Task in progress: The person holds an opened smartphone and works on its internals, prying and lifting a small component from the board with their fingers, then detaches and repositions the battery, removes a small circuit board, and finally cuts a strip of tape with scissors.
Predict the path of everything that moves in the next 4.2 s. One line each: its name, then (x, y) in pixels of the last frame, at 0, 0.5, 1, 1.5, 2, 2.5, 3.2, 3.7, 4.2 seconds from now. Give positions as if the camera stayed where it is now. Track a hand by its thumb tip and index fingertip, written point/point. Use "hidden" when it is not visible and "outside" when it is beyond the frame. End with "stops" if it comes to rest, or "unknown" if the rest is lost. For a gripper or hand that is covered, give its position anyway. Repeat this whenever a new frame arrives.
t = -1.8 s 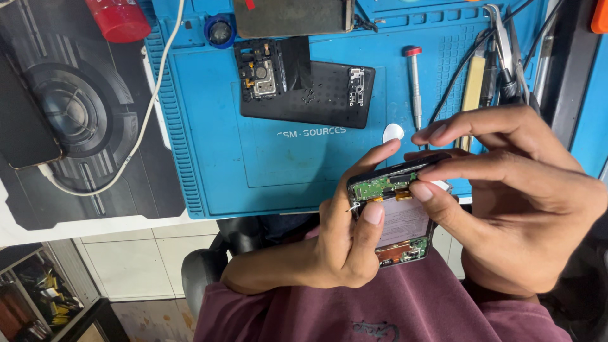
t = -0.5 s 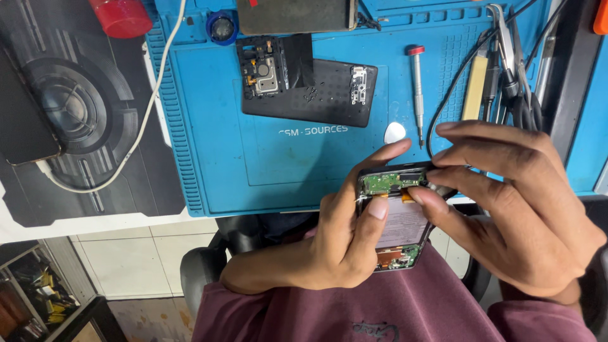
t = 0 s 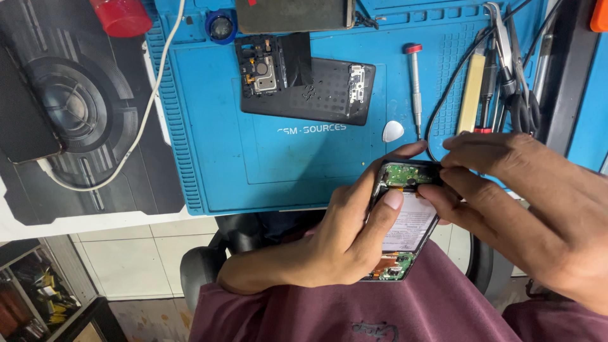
opened smartphone: (399, 220) (397, 219) (397, 212) (419, 243) (409, 236) (404, 240) (397, 233) (366, 240) (368, 245)
small green circuit board: (407, 175) (401, 169) (394, 200) (398, 200) (401, 201) (401, 204) (395, 198) (361, 200) (356, 226)
left hand: (394, 194)/(410, 150) (394, 187)/(412, 145) (387, 210)/(405, 166) (395, 250)/(421, 217) (394, 217)/(413, 184) (390, 220)/(415, 200) (389, 211)/(402, 204) (360, 208)/(368, 214) (357, 230)/(371, 231)
right hand: (436, 201)/(451, 168) (448, 196)/(431, 163) (442, 222)/(422, 197) (468, 248)/(450, 244) (449, 228)/(448, 202) (441, 229)/(445, 203) (451, 227)/(438, 194) (399, 251)/(405, 209) (403, 113)/(430, 57)

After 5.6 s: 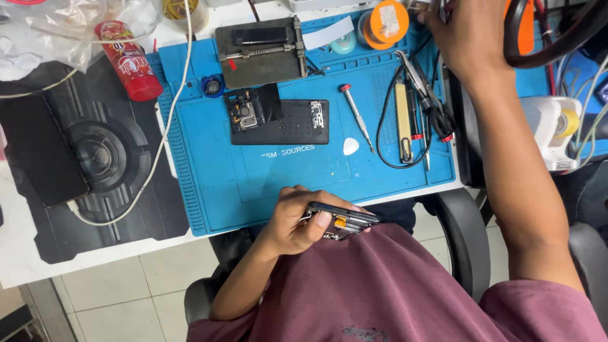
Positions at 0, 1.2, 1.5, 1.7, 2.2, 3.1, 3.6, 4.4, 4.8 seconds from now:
opened smartphone: (342, 220) (359, 199) (361, 196) (362, 195) (367, 196) (366, 213) (366, 214) (371, 246) (369, 255)
left hand: (332, 211)/(351, 211) (350, 187)/(368, 190) (353, 185)/(371, 184) (353, 183)/(371, 184) (359, 191)/(376, 185) (370, 214)/(373, 203) (368, 215)/(372, 205) (370, 223)/(375, 212) (367, 226)/(370, 221)
right hand: (416, 16)/outside (408, 75)/(405, 68) (406, 67)/(410, 57) (405, 66)/(408, 59) (411, 89)/(415, 84) (370, 191)/(370, 179) (368, 201)/(368, 182) (370, 200)/(367, 191) (367, 211)/(359, 200)

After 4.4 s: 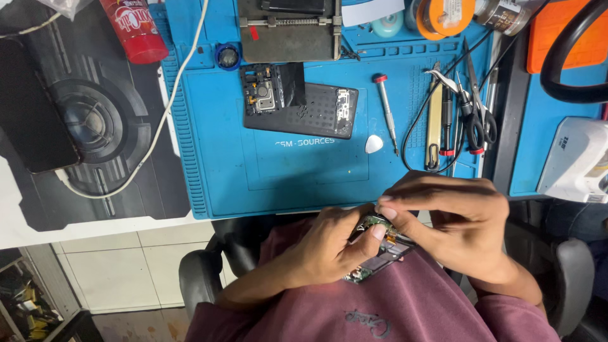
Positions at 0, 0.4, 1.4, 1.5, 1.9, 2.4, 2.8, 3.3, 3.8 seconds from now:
opened smartphone: (378, 251) (373, 255) (375, 249) (372, 246) (367, 230) (364, 228) (353, 230) (335, 217) (332, 210)
small green circuit board: (378, 225) (369, 223) (375, 218) (374, 212) (374, 197) (369, 200) (362, 198) (347, 185) (344, 175)
left hand: (381, 228)/(386, 215) (375, 227)/(377, 220) (377, 221)/(377, 224) (377, 211)/(382, 219) (374, 197)/(382, 205) (373, 205)/(375, 197) (363, 201)/(356, 205) (348, 190)/(342, 197) (345, 178)/(337, 187)
right hand: (388, 208)/(387, 199) (381, 216)/(375, 204) (427, 144)/(423, 138) (477, 77)/(479, 54) (468, 33)/(470, 24) (397, 197)/(392, 183) (379, 193)/(369, 190) (360, 177)/(356, 172) (353, 169)/(350, 163)

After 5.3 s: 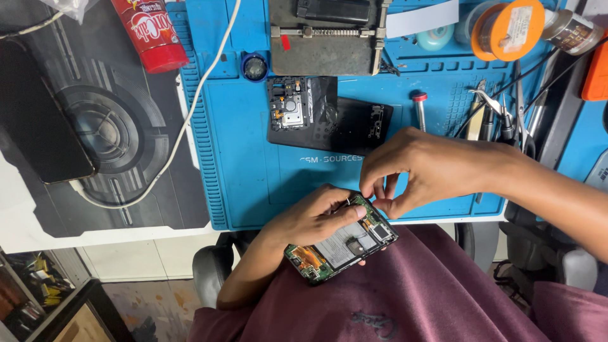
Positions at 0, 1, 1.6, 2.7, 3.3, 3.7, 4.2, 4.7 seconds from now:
opened smartphone: (342, 241) (346, 240) (350, 242) (342, 233) (323, 236) (307, 224) (340, 224) (354, 228)
small green circuit board: (364, 207) (366, 210) (370, 213) (359, 202) (331, 206) (310, 192) (347, 192) (361, 185)
black SIM tray with white card: hidden hidden hidden (379, 164) (373, 159) (359, 148) (339, 133) (339, 133)
left hand: (362, 213)/(366, 216) (367, 216)/(350, 224) (372, 217)/(353, 226) (359, 209)/(346, 218) (330, 211)/(329, 214) (308, 195)/(313, 198) (347, 210)/(351, 185) (361, 196)/(369, 184)
right hand: (385, 215)/(365, 198) (386, 207)/(369, 201) (385, 219)/(382, 208) (394, 176)/(388, 166) (404, 172)/(379, 160) (371, 153)/(365, 144) (381, 211)/(380, 195) (390, 213)/(389, 197)

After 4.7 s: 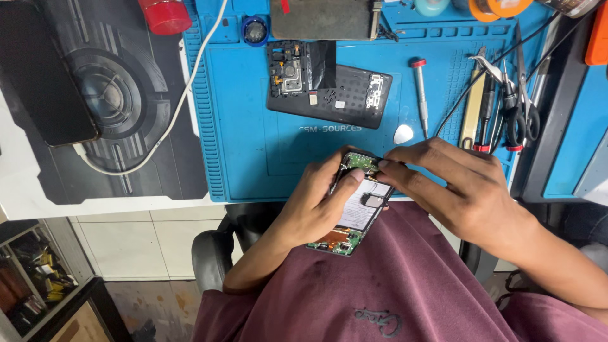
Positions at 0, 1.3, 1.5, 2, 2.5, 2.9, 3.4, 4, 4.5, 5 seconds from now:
opened smartphone: (353, 203) (361, 236) (360, 237) (361, 237) (360, 236) (358, 237) (359, 236) (364, 237) (366, 241) (372, 235)
small green circuit board: (361, 162) (364, 187) (364, 188) (364, 189) (365, 188) (360, 188) (358, 190) (370, 195) (383, 209) (424, 168)
left hand: (361, 172)/(369, 163) (365, 202)/(378, 176) (365, 202)/(379, 181) (363, 199)/(378, 181) (355, 198)/(378, 181) (353, 200)/(359, 170) (338, 185)/(375, 175) (354, 190)/(385, 175) (365, 205)/(395, 181) (362, 196)/(376, 157)
right hand: (390, 185)/(389, 167) (401, 213)/(395, 198) (394, 215)/(397, 198) (397, 213)/(398, 199) (399, 212)/(404, 202) (372, 214)/(376, 192) (373, 207)/(368, 195) (377, 210)/(384, 198) (391, 226)/(400, 215) (439, 160)/(434, 168)

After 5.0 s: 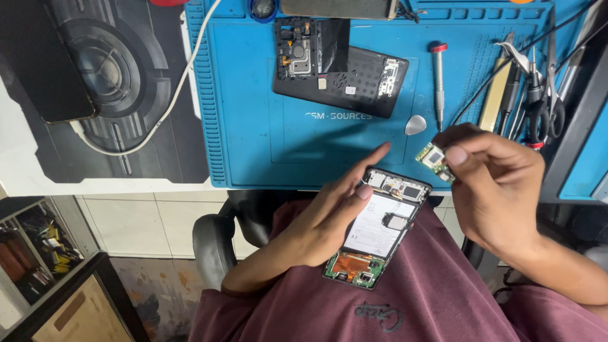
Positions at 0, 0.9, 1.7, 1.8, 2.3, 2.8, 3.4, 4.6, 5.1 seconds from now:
opened smartphone: (376, 228) (346, 203) (298, 165) (297, 163) (287, 163) (287, 156) (269, 98) (339, 72) (335, 70)
small green circuit board: (436, 161) (432, 181) (412, 177) (414, 179) (412, 184) (430, 172) (477, 132) (451, 92) (451, 93)
left hand: (368, 189)/(385, 147) (352, 191)/(364, 135) (311, 192)/(335, 97) (314, 185)/(333, 95) (310, 166)/(327, 101) (304, 177)/(322, 92) (276, 137)/(293, 11) (319, 99)/(385, 25) (315, 101)/(375, 25)
right hand: (452, 154)/(446, 162) (434, 170)/(428, 188) (429, 157)/(410, 157) (429, 156)/(407, 159) (422, 166)/(400, 172) (437, 158)/(410, 156) (491, 121)/(473, 119) (463, 87)/(450, 76) (462, 94)/(459, 84)

